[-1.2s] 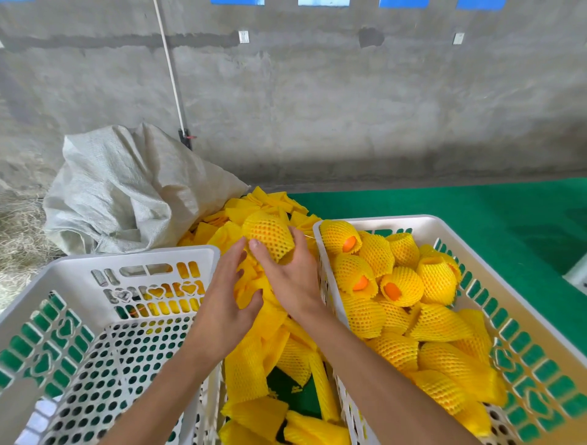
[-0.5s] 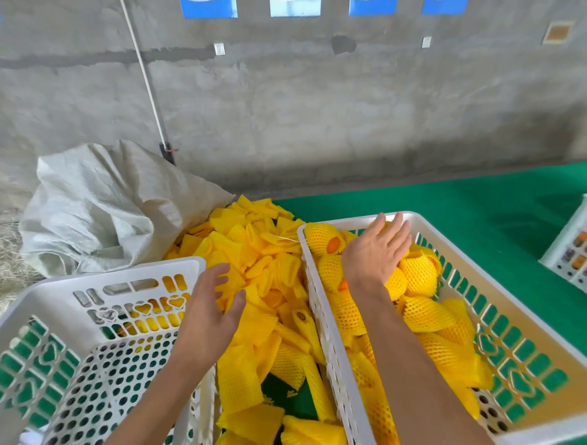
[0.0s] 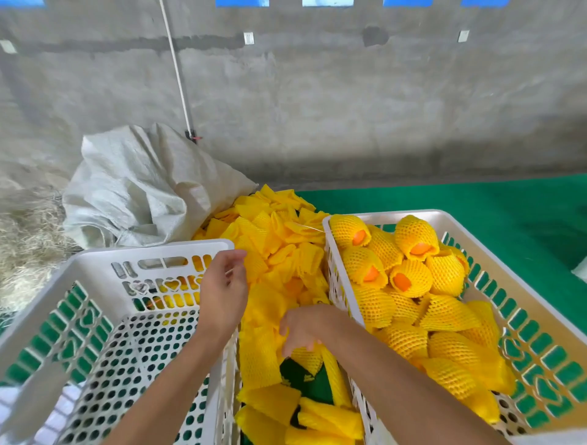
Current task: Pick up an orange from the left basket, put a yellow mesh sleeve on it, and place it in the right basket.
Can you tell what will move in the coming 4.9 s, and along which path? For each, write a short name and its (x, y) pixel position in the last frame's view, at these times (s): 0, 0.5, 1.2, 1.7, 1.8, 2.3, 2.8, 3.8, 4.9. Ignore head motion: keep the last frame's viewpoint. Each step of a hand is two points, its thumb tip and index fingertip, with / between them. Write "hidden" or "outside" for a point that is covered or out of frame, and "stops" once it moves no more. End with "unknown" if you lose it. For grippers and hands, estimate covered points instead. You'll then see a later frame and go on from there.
orange: hidden hidden outside outside outside outside (257, 271) (251, 275) (256, 256)
yellow mesh sleeve: hidden hidden (259, 290) (248, 274) (248, 274) (253, 270) (270, 237) (265, 247) (280, 245)
left hand: (238, 262)/(245, 253) (241, 264)/(246, 256) (224, 295)/(230, 286) outside outside outside (260, 251)/(262, 241) (251, 262)/(254, 254) (250, 248)/(258, 250)
right hand: (284, 352)/(288, 331) (258, 336)/(260, 325) (250, 318)/(256, 315) (240, 283)/(251, 285) (241, 282)/(252, 285) (252, 274)/(261, 279) (274, 231)/(281, 245) (283, 241)/(275, 240) (275, 243)/(271, 234)

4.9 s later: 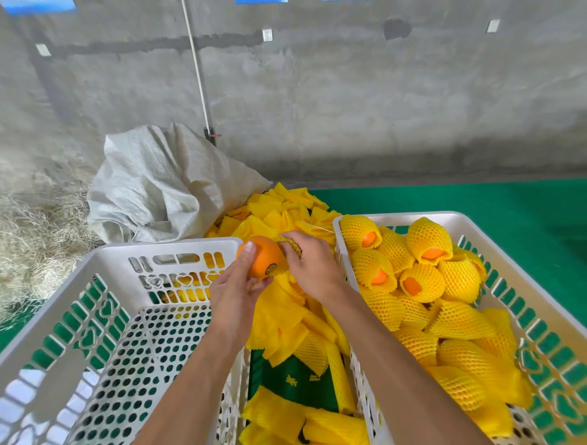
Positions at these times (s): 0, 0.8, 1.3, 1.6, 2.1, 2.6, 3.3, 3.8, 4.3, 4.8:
orange: (261, 257) (257, 262) (265, 261) (255, 261) (260, 254) (239, 253) (252, 253) (241, 253) (274, 245) (310, 222)
yellow mesh sleeve: (288, 245) (276, 248) (267, 242) (255, 247) (259, 240) (246, 238) (251, 236) (245, 241) (274, 237) (309, 217)
left hand: (256, 248)/(265, 250) (243, 248)/(259, 249) (277, 255)/(263, 258) (256, 249)/(243, 244) (274, 257)/(244, 249) (249, 248)/(228, 250) (250, 247)/(262, 248) (254, 248)/(254, 253) (276, 274)/(254, 234) (291, 278)/(274, 231)
right hand: (283, 243)/(279, 234) (272, 243)/(271, 248) (284, 234)/(285, 237) (265, 246)/(267, 238) (281, 247)/(279, 235) (269, 254)/(267, 245) (266, 245)/(273, 225) (265, 257)/(271, 260) (267, 245)/(285, 236) (296, 232)/(332, 204)

